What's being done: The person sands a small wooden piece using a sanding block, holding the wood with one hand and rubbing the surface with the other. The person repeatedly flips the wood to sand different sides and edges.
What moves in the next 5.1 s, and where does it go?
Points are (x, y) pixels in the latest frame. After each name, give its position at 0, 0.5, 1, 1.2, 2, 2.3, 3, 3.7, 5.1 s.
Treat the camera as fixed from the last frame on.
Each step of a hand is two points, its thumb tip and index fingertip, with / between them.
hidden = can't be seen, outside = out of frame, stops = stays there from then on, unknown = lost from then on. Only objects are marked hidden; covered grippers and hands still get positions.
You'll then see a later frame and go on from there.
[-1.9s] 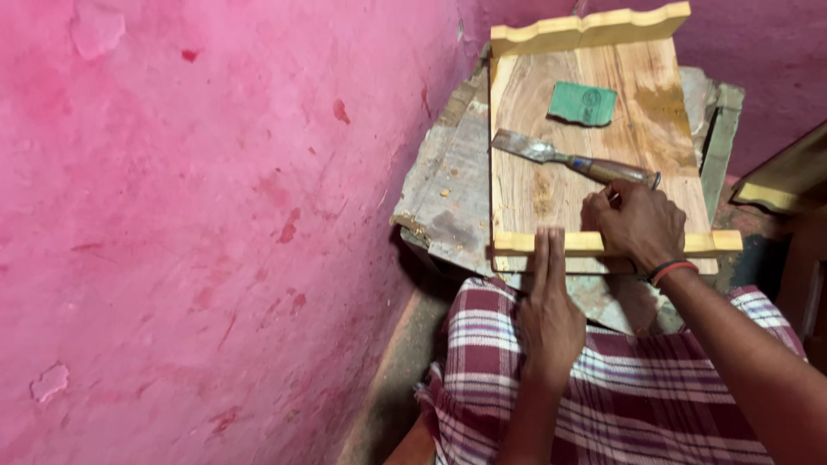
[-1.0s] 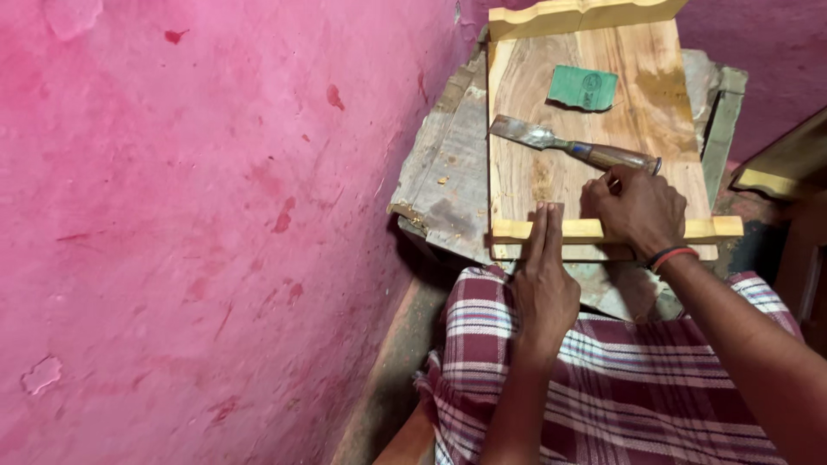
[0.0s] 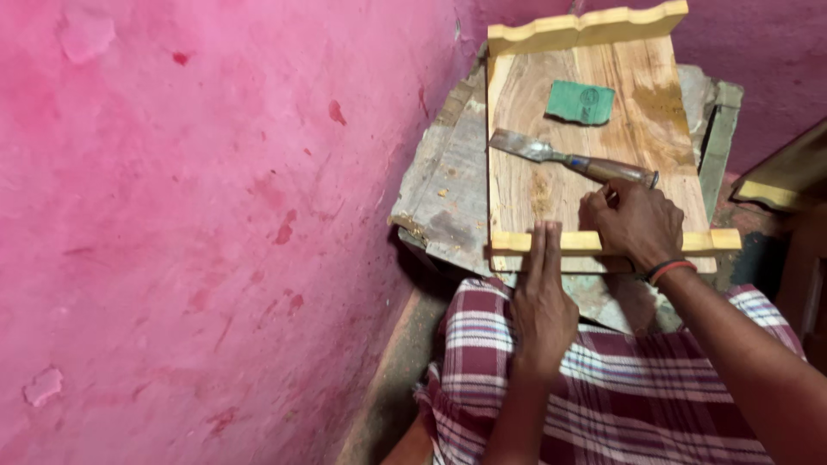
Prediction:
left hand: (548, 288)/(550, 217) (547, 292)/(548, 220) (551, 289)/(553, 214) (550, 290)/(548, 216) (549, 301)/(546, 230) (550, 301)/(546, 229) (548, 299)/(548, 223) (541, 289)/(541, 217) (542, 294)/(534, 231)

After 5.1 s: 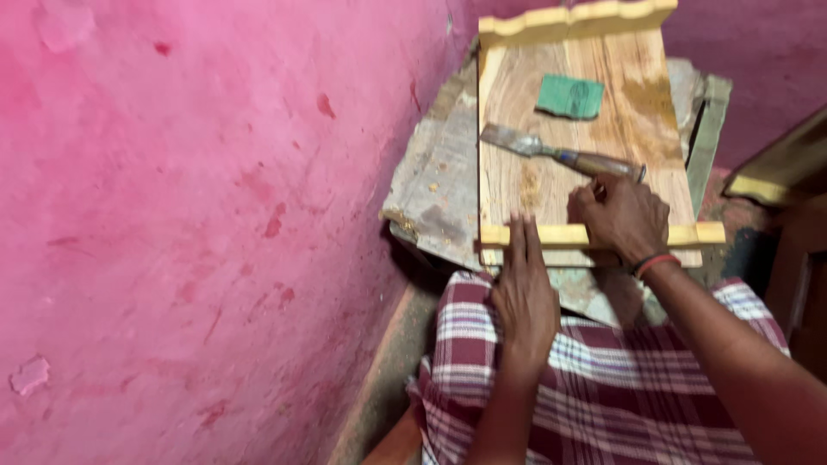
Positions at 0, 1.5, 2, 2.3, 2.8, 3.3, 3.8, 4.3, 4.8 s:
small thin brown sanding block: (522, 222) (532, 239) (531, 216) (533, 222) (534, 216) (535, 225) (536, 215) (536, 242) (532, 221)
left hand: (529, 289)/(520, 226) (537, 295)/(532, 220) (538, 282)/(536, 214) (534, 280)/(538, 212) (539, 282)/(533, 214) (540, 282)/(535, 209) (543, 297)/(535, 226) stops

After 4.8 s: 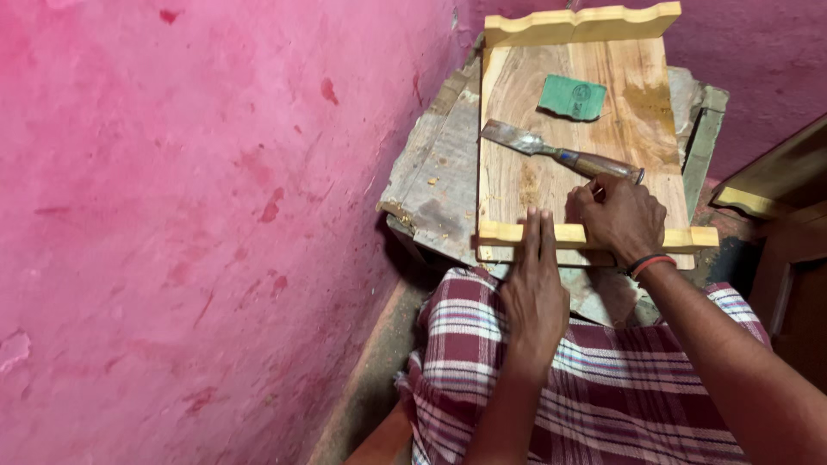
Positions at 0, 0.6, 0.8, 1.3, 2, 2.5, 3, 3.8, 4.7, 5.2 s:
small thin brown sanding block: (540, 218) (541, 233) (544, 213) (541, 238) (539, 234) (539, 220) (541, 225) (540, 235) (541, 210) (538, 234)

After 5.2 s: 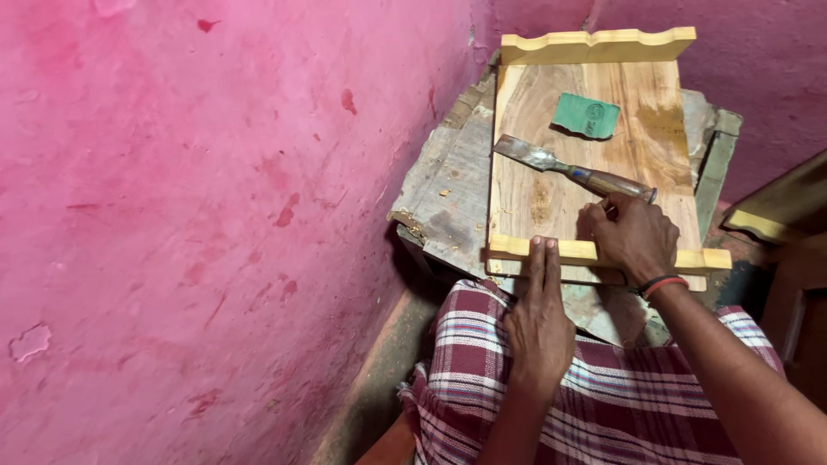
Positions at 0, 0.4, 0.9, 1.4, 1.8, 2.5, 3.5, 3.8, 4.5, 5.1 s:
small thin brown sanding block: (544, 245) (544, 234) (546, 222) (545, 244) (544, 229) (544, 248) (554, 233) (554, 228) stops
left hand: (541, 302)/(544, 232) (539, 286)/(545, 212) (542, 294)/(545, 223) (542, 303)/(544, 231) (545, 289)/(548, 220) (531, 316)/(542, 249) (548, 290)/(551, 229) (545, 284)/(552, 227) (544, 289)/(548, 226) (551, 285)/(551, 226)

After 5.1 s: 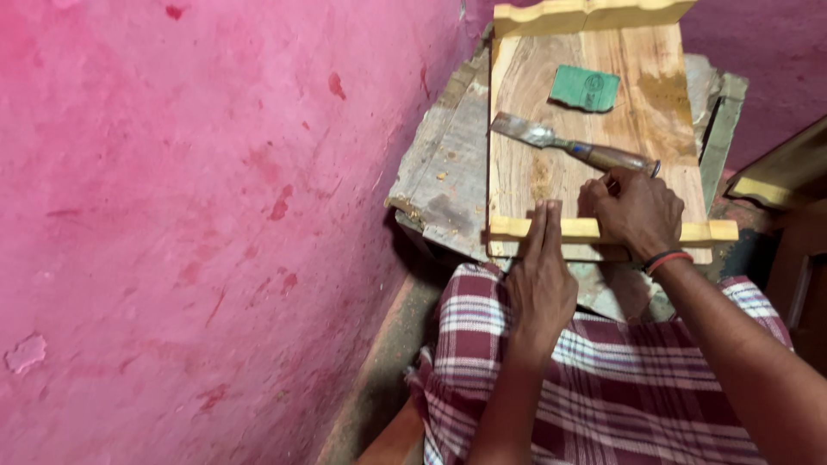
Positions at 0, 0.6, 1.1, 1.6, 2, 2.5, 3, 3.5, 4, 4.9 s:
small thin brown sanding block: (548, 209) (547, 225) (546, 212) (517, 233) (536, 232) (547, 219) (552, 239) (551, 213) (553, 233) (551, 214)
left hand: (552, 269)/(549, 210) (547, 265)/(549, 200) (552, 280)/(548, 220) (520, 242)/(514, 215) (539, 243)/(530, 217) (553, 245)/(546, 219) (557, 235)/(542, 207) (559, 244)/(543, 220) (562, 237)/(546, 211) (558, 242)/(543, 216)

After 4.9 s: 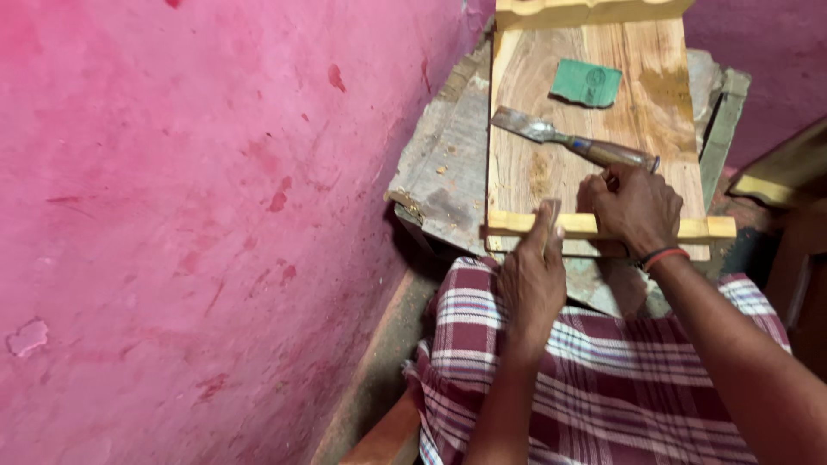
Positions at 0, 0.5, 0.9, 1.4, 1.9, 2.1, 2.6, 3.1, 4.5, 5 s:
small thin brown sanding block: (550, 216) (551, 236) (549, 225) (549, 215) (550, 232) (552, 213) (549, 236) (508, 200) (540, 233) (503, 237)
left hand: (557, 244)/(542, 217) (561, 239)/(543, 215) (555, 250)/(541, 226) (556, 248)/(540, 220) (563, 229)/(545, 203) (559, 238)/(542, 215) (560, 243)/(544, 215) (517, 222)/(507, 192) (549, 255)/(530, 218) (506, 244)/(501, 228)

